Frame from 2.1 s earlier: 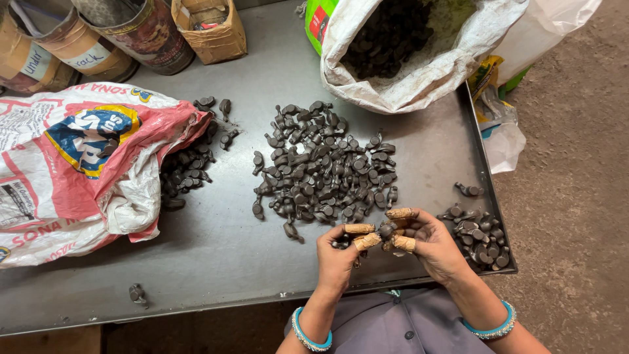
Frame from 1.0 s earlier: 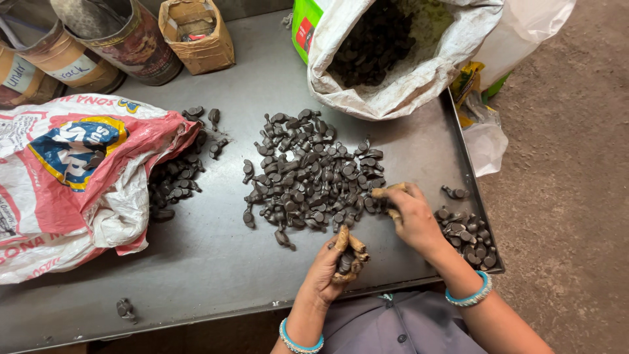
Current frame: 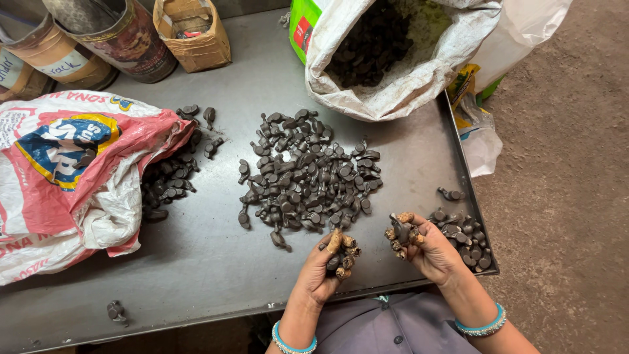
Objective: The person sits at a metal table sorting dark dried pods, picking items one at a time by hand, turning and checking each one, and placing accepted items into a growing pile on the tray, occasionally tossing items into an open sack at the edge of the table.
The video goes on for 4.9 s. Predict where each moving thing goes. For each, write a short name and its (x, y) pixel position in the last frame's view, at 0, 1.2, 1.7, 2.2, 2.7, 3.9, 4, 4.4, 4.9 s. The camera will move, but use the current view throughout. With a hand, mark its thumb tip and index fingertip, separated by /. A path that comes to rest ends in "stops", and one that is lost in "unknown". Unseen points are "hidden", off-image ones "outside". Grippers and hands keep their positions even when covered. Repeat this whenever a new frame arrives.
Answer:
dark pod: (334, 263) (319, 258) hidden hidden hidden hidden hidden hidden hidden
dark pod: hidden (368, 233) (380, 235) (376, 237) (362, 255) hidden hidden hidden hidden
dark pod: (366, 206) (366, 206) (366, 206) (366, 206) (366, 206) (394, 225) (395, 224) (397, 196) hidden
handful of dark pods: hidden hidden (345, 270) (348, 266) (347, 264) (338, 246) (339, 245) (353, 196) hidden
left hand: (335, 235)/(344, 239) (320, 229)/(328, 230) (353, 245)/(358, 243) (355, 238)/(366, 240) (343, 234)/(358, 241) (326, 225)/(344, 231) (328, 226)/(346, 232) (344, 169)/(362, 175) (383, 85)/(374, 63)
right hand: (412, 228)/(397, 214) (368, 243)/(367, 224) (389, 231)/(387, 217) (387, 229)/(374, 220) (375, 242)/(370, 233) (401, 220)/(382, 208) (403, 221)/(387, 208) (403, 194)/(408, 178) (383, 111)/(392, 94)

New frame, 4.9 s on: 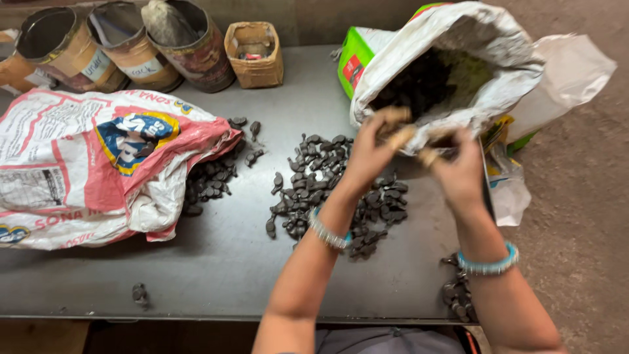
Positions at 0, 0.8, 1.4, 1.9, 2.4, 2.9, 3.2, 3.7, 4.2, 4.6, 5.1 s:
dark pod: hidden (403, 272) (390, 267) (388, 270) hidden hidden hidden hidden hidden hidden hidden
dark pod: hidden hidden hidden hidden (377, 259) (386, 266) (384, 268) (387, 271) hidden hidden hidden
dark pod: hidden hidden hidden hidden hidden (375, 246) (375, 246) (375, 246) (377, 246) (388, 260) (526, 285)
left hand: (421, 124)/(415, 103) (367, 264)/(364, 232) (372, 266)/(367, 257) (369, 261)/(367, 257) (349, 247)/(349, 244) (378, 276)/(374, 263) (380, 280)/(377, 271) (375, 270)/(384, 289) (331, 239)/(343, 251) (372, 269)/(368, 259) (357, 252)/(350, 234)
right hand: (416, 148)/(427, 133) (407, 280)/(410, 260) (395, 270)/(393, 253) (394, 266)/(391, 264) (389, 256)/(391, 238) (400, 261)/(403, 246) (401, 263)/(394, 252) (401, 260)/(397, 260) (374, 252)/(378, 234) (401, 268)/(407, 253) (545, 299)/(543, 280)

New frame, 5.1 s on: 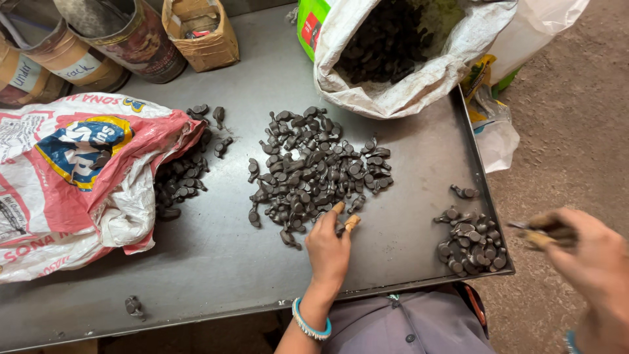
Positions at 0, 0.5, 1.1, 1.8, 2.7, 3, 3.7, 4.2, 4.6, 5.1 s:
dark pod: (356, 205) (373, 214) (382, 226) (387, 234) (540, 257) hidden hidden hidden hidden hidden
dark pod: hidden hidden hidden hidden hidden hidden (397, 219) (406, 224) (380, 256) hidden
handful of dark pods: hidden hidden hidden hidden hidden hidden hidden hidden (372, 263) (336, 246)
left hand: (350, 225)/(340, 208) (362, 225)/(362, 223) (366, 229)/(375, 243) (366, 226)/(370, 239) (320, 242)/(307, 216) (329, 235)/(312, 212) (355, 230)/(353, 211) (349, 227)/(351, 219) (369, 230)/(386, 239) (330, 221)/(341, 224)
right hand: (540, 238)/(537, 220) (526, 226)/(528, 214) (392, 217)/(383, 213) (404, 218)/(391, 216) (546, 249)/(557, 238) (372, 196)/(374, 164) (396, 221)/(398, 204) (412, 220)/(395, 207) (394, 258)/(390, 241) (383, 230)/(381, 209)

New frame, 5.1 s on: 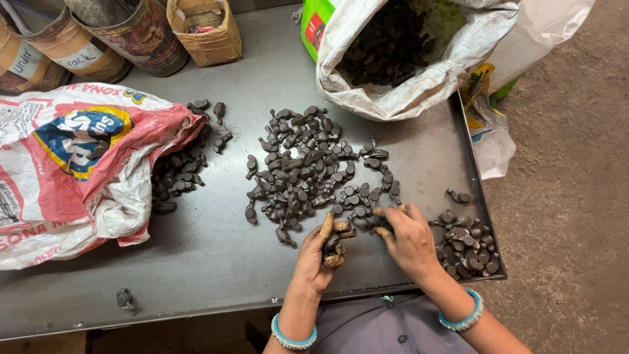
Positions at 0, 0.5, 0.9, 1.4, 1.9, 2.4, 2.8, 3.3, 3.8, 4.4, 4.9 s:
dark pod: (379, 222) (387, 241) (398, 232) (403, 231) (367, 241) hidden hidden hidden hidden hidden hidden
dark pod: hidden hidden hidden hidden hidden hidden (374, 216) (379, 223) (375, 222) (388, 227) (370, 244)
handful of dark pods: (331, 246) (336, 246) (333, 248) (340, 250) (352, 254) (331, 250) (344, 255) (344, 261) (329, 253) (336, 256) (355, 261)
left hand: (326, 221)/(337, 225) (331, 221)/(341, 227) (328, 225)/(337, 227) (336, 225)/(347, 232) (350, 224)/(366, 233) (345, 245)/(348, 223) (360, 249)/(356, 232) (355, 242)/(362, 230) (321, 222)/(343, 223) (333, 228)/(351, 230) (357, 231)/(367, 231)
right hand: (379, 231)/(377, 211) (388, 254)/(385, 235) (408, 233)/(408, 215) (414, 231)/(395, 215) (398, 230)/(395, 211) (394, 236)/(401, 216) (398, 232)/(405, 212) (409, 224)/(393, 211) (384, 230)/(376, 211) (400, 223)/(386, 211) (384, 244)/(382, 226)

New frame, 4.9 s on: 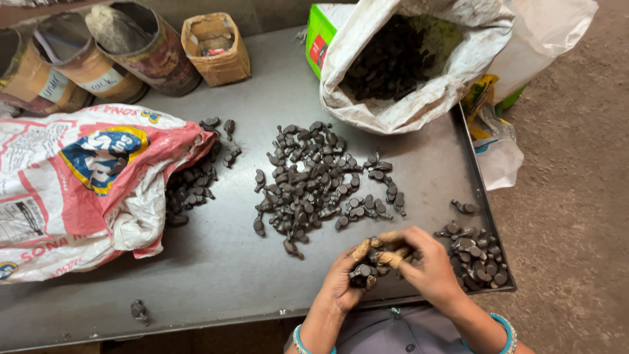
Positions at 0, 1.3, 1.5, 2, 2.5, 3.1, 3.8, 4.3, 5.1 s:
dark pod: hidden hidden hidden hidden (386, 235) (388, 247) (387, 253) (341, 258) (356, 264)
left hand: (363, 242)/(374, 242) (384, 214)/(387, 201) (364, 242)/(366, 223) (373, 259)/(372, 257) (349, 240)/(356, 245) (341, 238)/(346, 242) (358, 244)/(367, 245) (340, 235)/(347, 241) (352, 234)/(362, 239)
right hand: (391, 255)/(389, 237) (395, 252)/(393, 235) (404, 254)/(403, 235) (399, 257)/(392, 245) (384, 250)/(376, 222) (385, 253)/(390, 236) (398, 242)/(387, 238) (390, 225)/(394, 210) (378, 214)/(378, 192)

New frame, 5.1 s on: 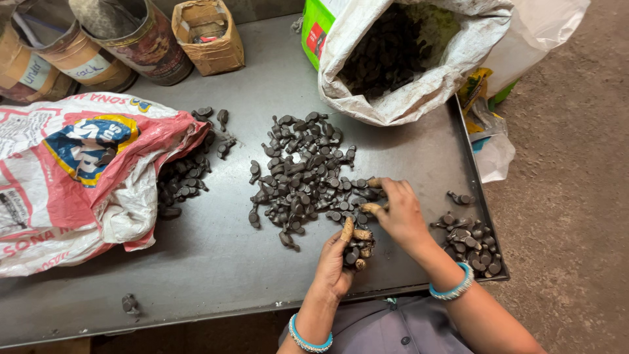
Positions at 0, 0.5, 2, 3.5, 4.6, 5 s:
dark pod: (374, 195) (383, 212) (530, 257) hidden hidden hidden
dark pod: (397, 193) (397, 193) (397, 193) (401, 233) hidden hidden
dark pod: hidden (374, 187) (374, 187) (374, 187) (371, 206) (398, 213)
left hand: (347, 226)/(358, 231) (342, 226)/(354, 235) (399, 129)/(396, 123) (352, 241)/(347, 225) (341, 234)/(348, 233) (327, 232)/(327, 216)
right hand: (373, 206)/(373, 184) (384, 218)/(384, 201) (529, 251)/(549, 241) (400, 246)/(413, 219) (379, 208)/(364, 192) (407, 214)/(396, 188)

